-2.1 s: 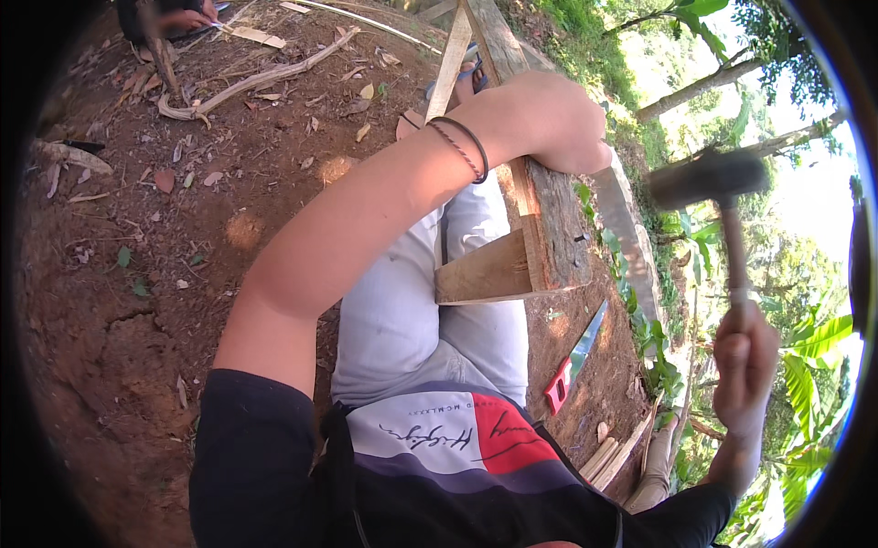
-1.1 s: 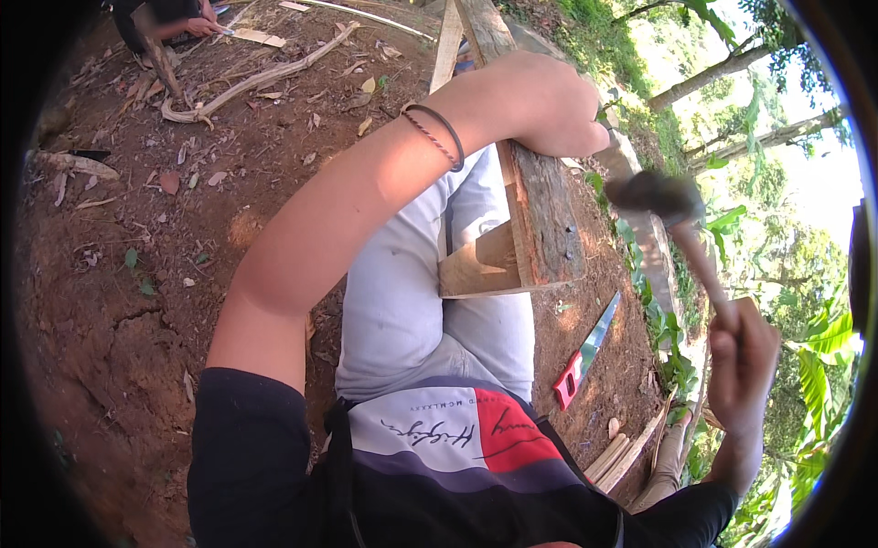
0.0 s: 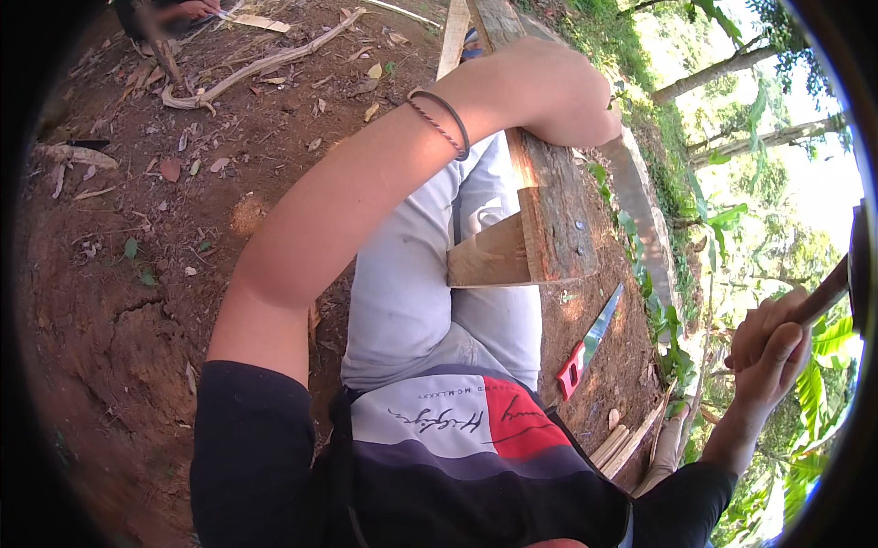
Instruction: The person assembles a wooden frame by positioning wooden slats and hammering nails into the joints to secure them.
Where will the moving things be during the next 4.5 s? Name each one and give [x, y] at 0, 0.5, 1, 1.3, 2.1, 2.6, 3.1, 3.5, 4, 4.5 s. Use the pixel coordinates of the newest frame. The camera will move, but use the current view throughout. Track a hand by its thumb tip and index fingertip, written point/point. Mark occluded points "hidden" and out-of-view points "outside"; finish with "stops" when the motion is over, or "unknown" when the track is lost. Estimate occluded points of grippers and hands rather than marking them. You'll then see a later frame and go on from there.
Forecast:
ball-peen hammer with wooden handle: [840, 281] [756, 219] [524, 377] [532, 368] [532, 368] [532, 368] hidden hidden hidden hidden
wooden slat frame: [546, 189] [519, 176] [429, 122] [437, 106] [494, 153] [536, 164] [551, 188] [541, 205] [558, 152] [551, 127]
metal nail: hidden hidden hidden hidden hidden [582, 275] [575, 213] [579, 180] [512, 161] [519, 162]
left hand: [606, 124]/[567, 119] [598, 114]/[557, 115] [494, 39]/[451, 57] [518, 32]/[475, 48] [570, 90]/[523, 107] [605, 82]/[568, 114] [614, 179]/[590, 168] [612, 197]/[597, 178] [606, 189]/[582, 185] [605, 211]/[570, 205]
right hand: [757, 312]/[744, 325] [718, 291]/[702, 302] [529, 394]/[521, 397] [565, 422]/[568, 422] [577, 433]/[577, 435] [607, 284]/[602, 276] [602, 229]/[592, 224] [588, 206]/[575, 201] [565, 213]/[525, 198] [565, 228]/[532, 209]

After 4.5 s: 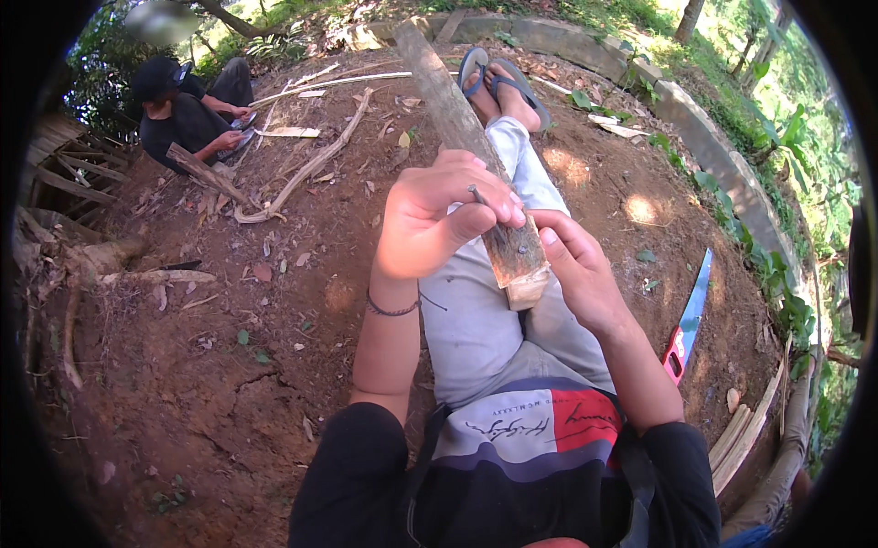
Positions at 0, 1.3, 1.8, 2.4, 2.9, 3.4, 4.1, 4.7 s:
ball-peen hammer with wooden handle: hidden [669, 249] [682, 70] [550, 203] [623, 100] [706, 123] [683, 63] [585, 198]
wooden slat frame: [473, 158] [449, 154] [448, 143] [442, 147] [437, 153] [503, 191] stops
metal nail: [476, 195] [513, 210] [532, 212] [521, 223] [509, 231] [507, 240] stops
left hand: [498, 218]/[497, 220] [521, 249]/[511, 236] [529, 248]/[515, 227] [530, 256]/[511, 233] [510, 264]/[505, 242] [531, 126]/[504, 143] [525, 125]/[499, 140] [522, 125]/[494, 145]
right hand: [548, 230]/[523, 223] [677, 292]/[658, 285] [761, 253]/[715, 212] [715, 273]/[701, 210] [756, 239]/[724, 194] [790, 241]/[751, 218] [760, 262]/[741, 217] [746, 229]/[745, 207]

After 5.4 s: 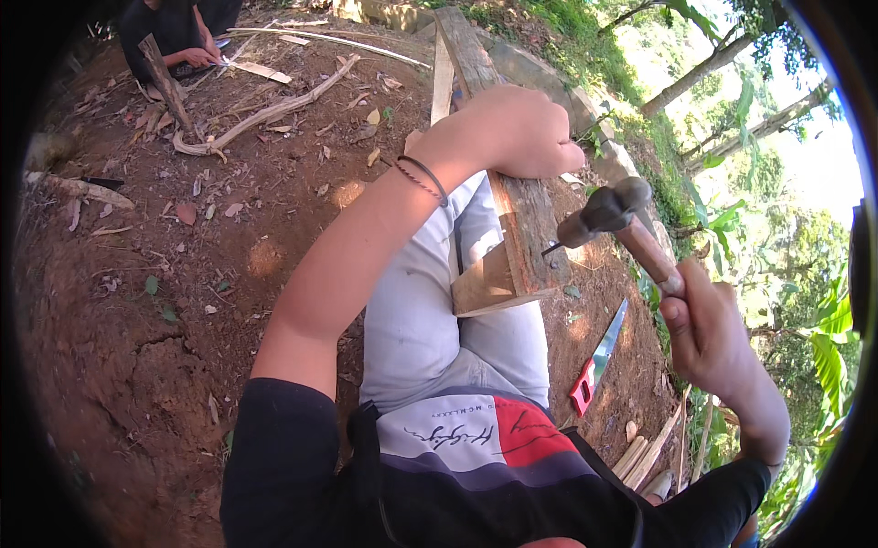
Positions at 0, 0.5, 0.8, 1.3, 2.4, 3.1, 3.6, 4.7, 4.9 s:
ball-peen hammer with wooden handle: [632, 236] [642, 248] [640, 232] [617, 274] [683, 214] [693, 249] [687, 252] [797, 248] [647, 273]
wooden slat frame: [519, 205] [522, 206] [524, 205] [527, 207] [540, 211] [605, 215] [626, 221] [563, 219] [438, 218]
left hand: [565, 150]/[526, 154] [567, 153]/[527, 158] [571, 147]/[536, 150] [575, 151]/[540, 153] [583, 152]/[549, 152] [623, 157]/[604, 148] [633, 162]/[634, 160] [593, 138]/[566, 145] [510, 162]/[455, 168]
right hand: [716, 288]/[714, 283] [822, 305]/[785, 297] [673, 291]/[684, 291] [736, 307]/[729, 299] [712, 275]/[713, 288] [706, 293]/[701, 308] [702, 278]/[683, 296] [799, 274]/[770, 280] [643, 292]/[628, 306]

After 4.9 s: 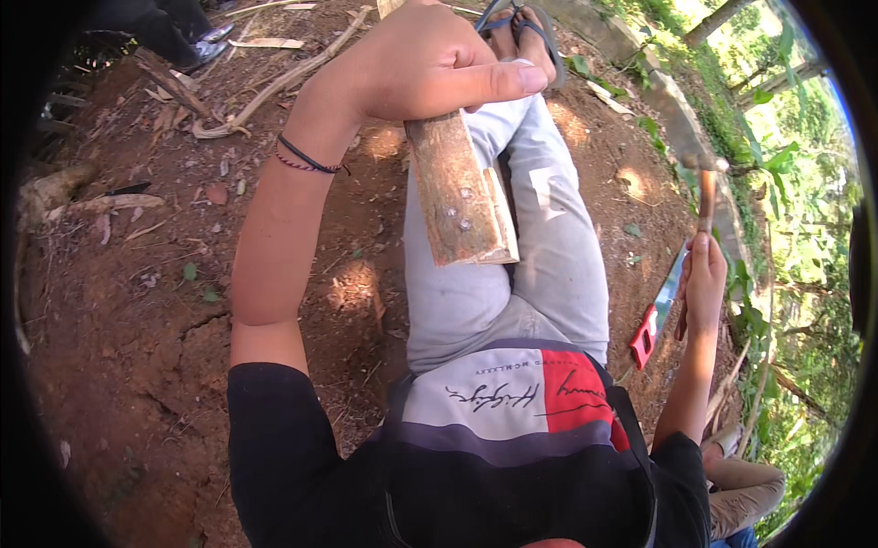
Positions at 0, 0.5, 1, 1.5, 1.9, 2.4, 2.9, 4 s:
ball-peen hammer with wooden handle: [705, 212] [606, 247] [596, 278] stops
wooden slat frame: [446, 158] [387, 184] [398, 122] [402, 91] [415, 96] [418, 90] [401, 98] [478, 100]
metal nail: hidden hidden hidden hidden hidden [676, 371] [667, 369] [680, 278]
left hand: [521, 79]/[461, 98] [425, 84]/[392, 124] [439, 31]/[404, 76] [450, 3]/[415, 43] [492, 3]/[446, 42] outside/[457, 24] outside/[436, 30] outside/[523, 20]
right hand: [702, 235]/[686, 250] [603, 263]/[604, 268] [620, 323]/[616, 324] [634, 409]/[636, 406] [657, 385]/[661, 383] [673, 376]/[671, 374] [666, 368]/[664, 368] [680, 289]/[672, 290]

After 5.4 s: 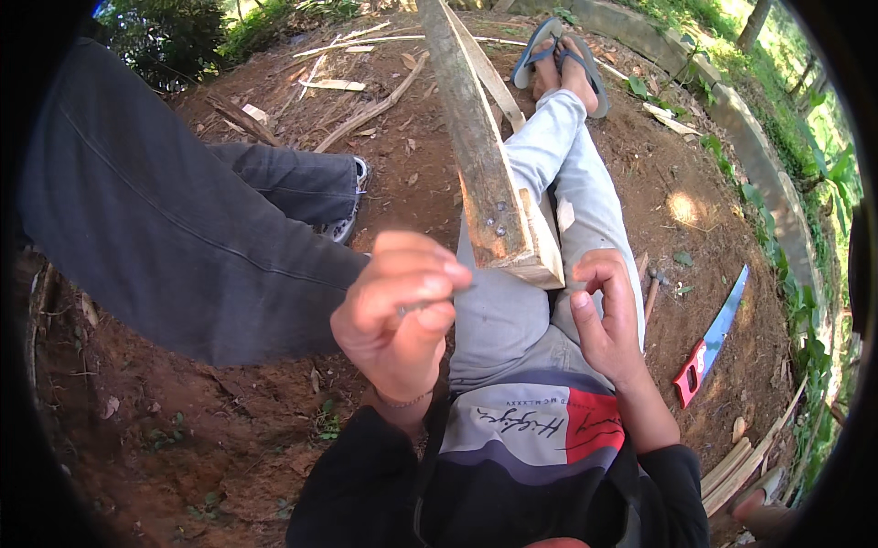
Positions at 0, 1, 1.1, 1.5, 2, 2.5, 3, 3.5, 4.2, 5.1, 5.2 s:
ball-peen hammer with wooden handle: [652, 293] [650, 297] [650, 297] [667, 293] [671, 262] [714, 190] [758, 77] [698, 128] [696, 116] [676, 167] hidden
wooden slat frame: [477, 158] [487, 130] [486, 130] [486, 129] [473, 135] [456, 138] [459, 127] [454, 123] [454, 133] [510, 192] [511, 186]
metal nail: [412, 307] [475, 193] [476, 200] [495, 199] [499, 213] [502, 224] [525, 219] [522, 224] [517, 226] [493, 239] [493, 239]
left hand: [450, 305]/[439, 280] [496, 208]/[495, 193] [497, 209]/[497, 198] [513, 214]/[516, 205] [522, 236]/[515, 215] [517, 237]/[517, 225] [532, 234]/[532, 217] [534, 235]/[533, 218] [526, 239]/[532, 214] [550, 113]/[521, 138] [550, 113]/[519, 137]
right hand: [573, 294]/[580, 279] [638, 323]/[652, 325] [641, 321]/[650, 324] [662, 307]/[656, 312] [668, 285]/[660, 287] [721, 248]/[703, 236] [819, 309]/[790, 204] [797, 297]/[791, 210] [796, 272]/[789, 196] [779, 322]/[771, 245] unknown

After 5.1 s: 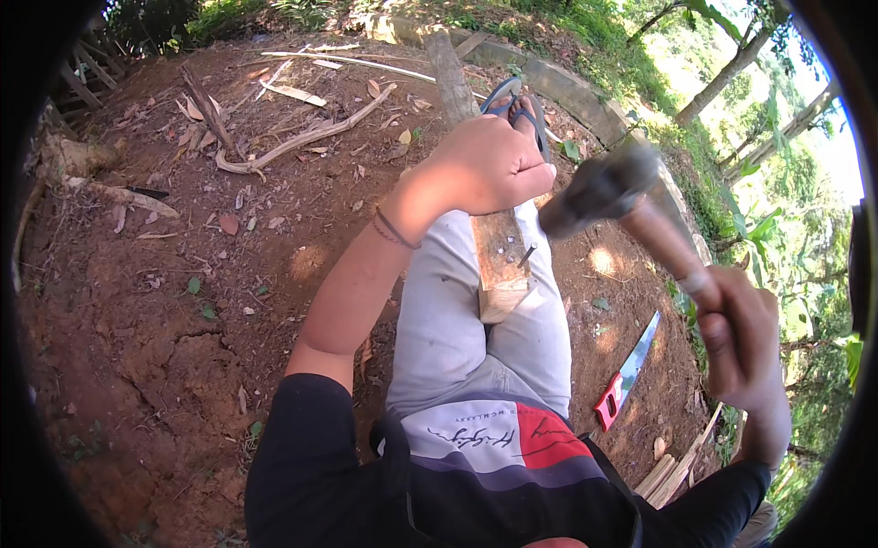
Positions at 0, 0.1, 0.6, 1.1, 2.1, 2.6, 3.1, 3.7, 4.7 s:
ball-peen hammer with wooden handle: [641, 223] [842, 184] [703, 164] [622, 229] [689, 217] [835, 189] [841, 261] [844, 274] [773, 176]
wooden slat frame: [497, 226] [498, 222] [498, 227] [502, 224] [503, 225] [501, 221] [512, 217] [527, 222] [525, 221]
left hand: [547, 170]/[513, 184] [548, 169]/[512, 182] [549, 169]/[514, 183] [550, 170]/[512, 182] [550, 169]/[519, 176] [546, 169]/[519, 179] [552, 168]/[519, 178] [566, 172]/[535, 181] [564, 168]/[529, 177]
right hand: [714, 313]/[704, 274] [788, 287]/[761, 260] [757, 303]/[736, 275] [703, 308]/[708, 303] [705, 317]/[711, 307] [757, 295]/[732, 291] [832, 275]/[797, 284] [828, 301]/[785, 304] [770, 288]/[756, 302]

